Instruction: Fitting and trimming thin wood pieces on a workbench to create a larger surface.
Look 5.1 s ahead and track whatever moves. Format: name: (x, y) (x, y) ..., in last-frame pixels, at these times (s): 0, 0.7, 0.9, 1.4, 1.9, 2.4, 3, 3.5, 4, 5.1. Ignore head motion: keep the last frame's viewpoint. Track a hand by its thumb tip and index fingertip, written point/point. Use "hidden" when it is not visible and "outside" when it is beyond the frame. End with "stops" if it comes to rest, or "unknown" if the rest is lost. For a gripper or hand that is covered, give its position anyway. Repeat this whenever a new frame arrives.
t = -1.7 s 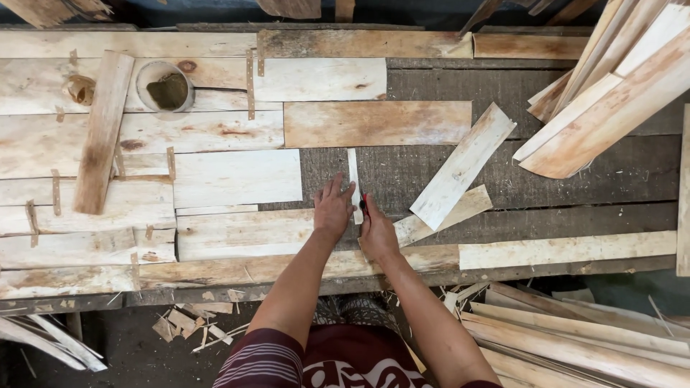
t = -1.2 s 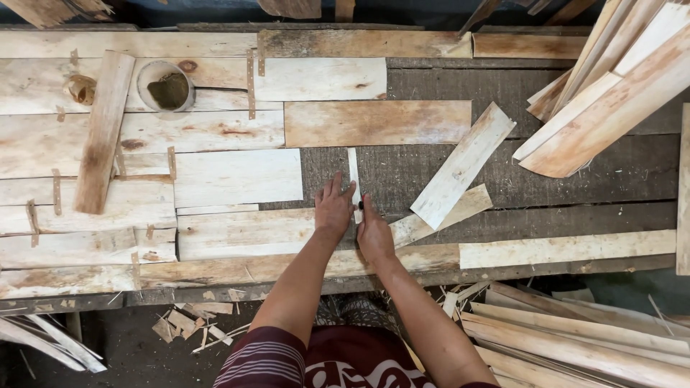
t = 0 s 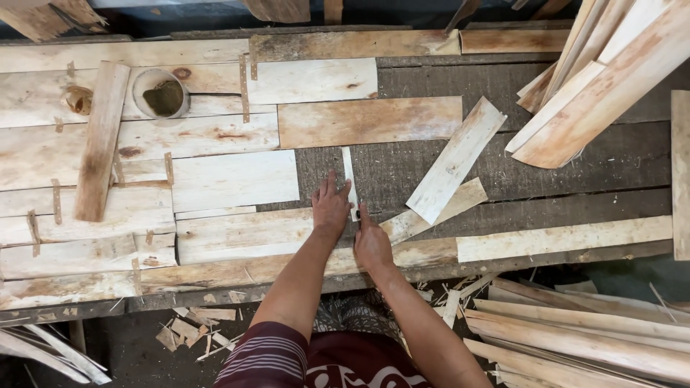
red utility knife: (359, 216) (364, 229) (365, 232) (371, 238) (363, 197) (363, 200) (370, 192) (354, 170) (350, 167) (346, 169)
left hand: (352, 207)/(349, 181) (352, 206)/(349, 181) (352, 206)/(349, 181) (353, 205)/(351, 181) (344, 208)/(345, 182) (342, 198)/(340, 175) (346, 198)/(346, 171) (345, 199)/(342, 169) stops
right hand: (360, 231)/(367, 203) (362, 248)/(370, 220) (365, 250)/(372, 223) (375, 252)/(377, 226) (352, 211)/(366, 204) (358, 205)/(363, 204) (367, 200)/(366, 197) (357, 182)/(364, 157) (354, 182)/(360, 154) (349, 186)/(354, 157)

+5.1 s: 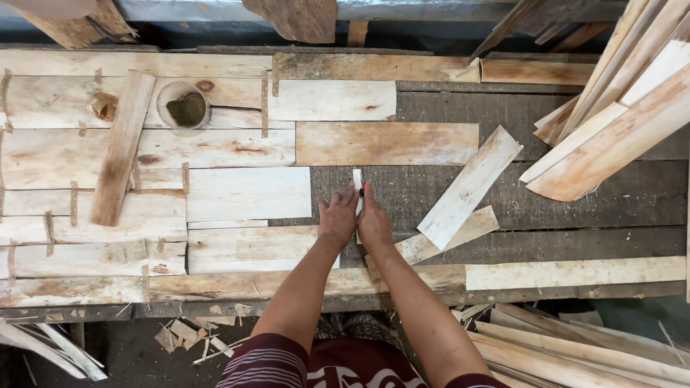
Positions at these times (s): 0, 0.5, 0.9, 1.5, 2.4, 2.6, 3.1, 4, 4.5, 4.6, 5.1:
red utility knife: (362, 192) (363, 197) (362, 202) (363, 216) (367, 244) (367, 248) (369, 260) (387, 215) (366, 195) stops
right hand: (365, 208)/(371, 181) (362, 214)/(371, 187) (363, 218)/(371, 191) (363, 232)/(372, 205) (364, 263)/(376, 234) (366, 267)/(376, 239) (370, 282)/(379, 253) (388, 228)/(388, 221) (369, 206)/(374, 183) (369, 204)/(373, 182) (362, 211)/(372, 186)

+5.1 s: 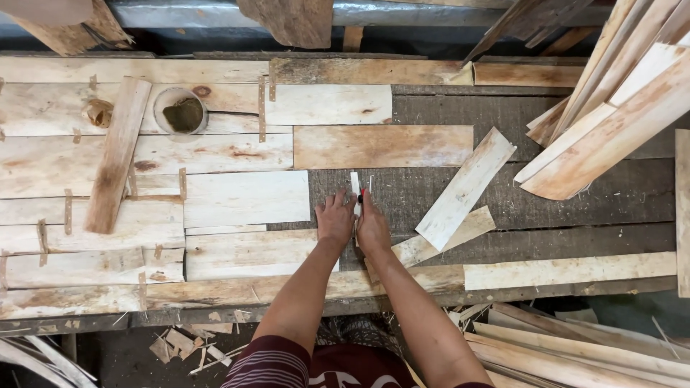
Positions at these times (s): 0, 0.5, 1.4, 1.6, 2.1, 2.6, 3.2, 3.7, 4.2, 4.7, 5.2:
red utility knife: (361, 198) (361, 205) (362, 222) (362, 227) (364, 251) (389, 257) (408, 234) stops
long thin wood sliver: (370, 189) (370, 189) (370, 189) (370, 189) (370, 189) (370, 189) (370, 189) (372, 199) (374, 202) (381, 286) (337, 277)
short wood shaving: hidden hidden hidden hidden hidden hidden hidden (338, 240) (332, 251) (327, 256) hidden
left hand: (355, 216)/(354, 196) (355, 217)/(354, 195) (354, 217)/(352, 195) (354, 217)/(352, 195) (354, 216)/(352, 194) (353, 218)/(352, 193) (350, 229)/(351, 215) (344, 240)/(342, 227) (339, 248)/(337, 237) (335, 250)/(331, 248) (299, 263)/(293, 249)
right hand: (360, 212)/(369, 188) (364, 219)/(369, 196) (363, 238)/(370, 212) (361, 243)/(370, 218) (365, 271)/(373, 242) (390, 270)/(391, 267) (374, 214)/(379, 204) (372, 207)/(377, 201) (372, 213)/(377, 205) (347, 282)/(349, 281) (346, 232)/(357, 220)

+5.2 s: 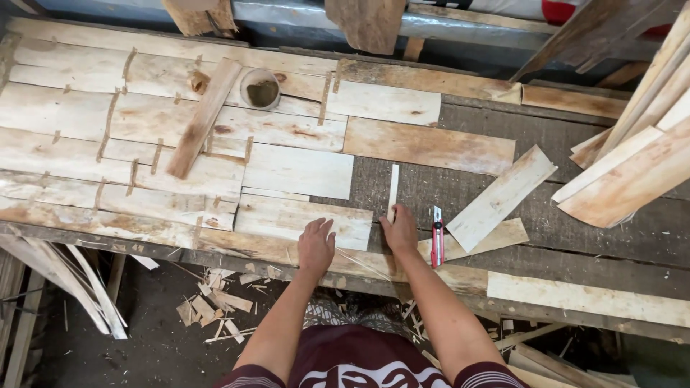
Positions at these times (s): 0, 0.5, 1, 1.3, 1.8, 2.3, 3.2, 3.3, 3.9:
narrow pale veneer strip: (392, 194) (393, 196) (338, 182) (323, 181) (334, 198) (331, 199) (334, 198) stops
left hand: (333, 234)/(331, 221) (311, 221)/(302, 198) (310, 219)/(295, 193) (308, 220)/(295, 194) (309, 220)/(294, 193) (309, 219)/(304, 193) (308, 219)/(307, 193) (308, 219)/(307, 193) (307, 215)/(303, 189)
right hand: (381, 217)/(394, 208) (386, 217)/(396, 209) (329, 200)/(331, 203) (317, 196)/(318, 200) (351, 206)/(343, 197) (352, 206)/(350, 198) (360, 203)/(361, 198) (361, 203)/(362, 197) (361, 204)/(368, 192)

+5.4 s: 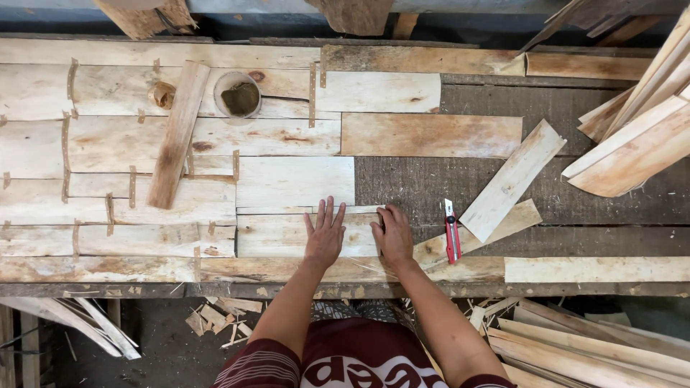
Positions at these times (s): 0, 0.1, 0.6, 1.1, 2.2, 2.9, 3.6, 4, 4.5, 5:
red utility knife: (451, 232) (451, 232) (451, 232) (451, 220) (351, 213) (317, 217) (310, 204) (317, 204) (311, 202) (302, 202)
narrow pale veneer strip: (353, 209) (352, 209) (354, 211) (355, 211) (334, 210) stops
left hand: (344, 227)/(343, 203) (344, 228)/(344, 204) (346, 228)/(344, 203) (346, 229)/(345, 203) (299, 225)/(287, 201) (249, 228)/(220, 210) (248, 228)/(220, 209) (248, 227)/(222, 208) (249, 228)/(224, 209) (245, 229)/(235, 207)
right hand: (372, 224)/(380, 209) (372, 225)/(381, 210) (375, 226)/(381, 210) (435, 234)/(451, 219) (346, 222)/(354, 203) (312, 227)/(321, 210) (297, 209)/(311, 203) (304, 208)/(315, 204) (301, 207)/(312, 202) (293, 208)/(303, 206)

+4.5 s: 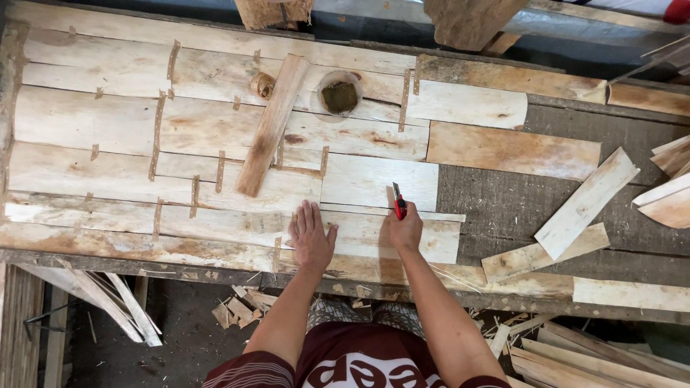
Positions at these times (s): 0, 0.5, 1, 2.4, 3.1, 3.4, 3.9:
red utility knife: (399, 205) (393, 204) (397, 205) (442, 220) (447, 212) (440, 213) (428, 216)
left hand: (336, 225)/(312, 203) (334, 225)/(324, 203) (334, 225)/(325, 203) (345, 225)/(340, 201) (350, 227)/(346, 203) stops
right hand: (390, 209)/(400, 205) (386, 210)/(394, 208) (390, 207)/(394, 209) (432, 221)/(437, 221) (437, 217)/(449, 208) (434, 220)/(439, 212) (423, 219)/(425, 207)

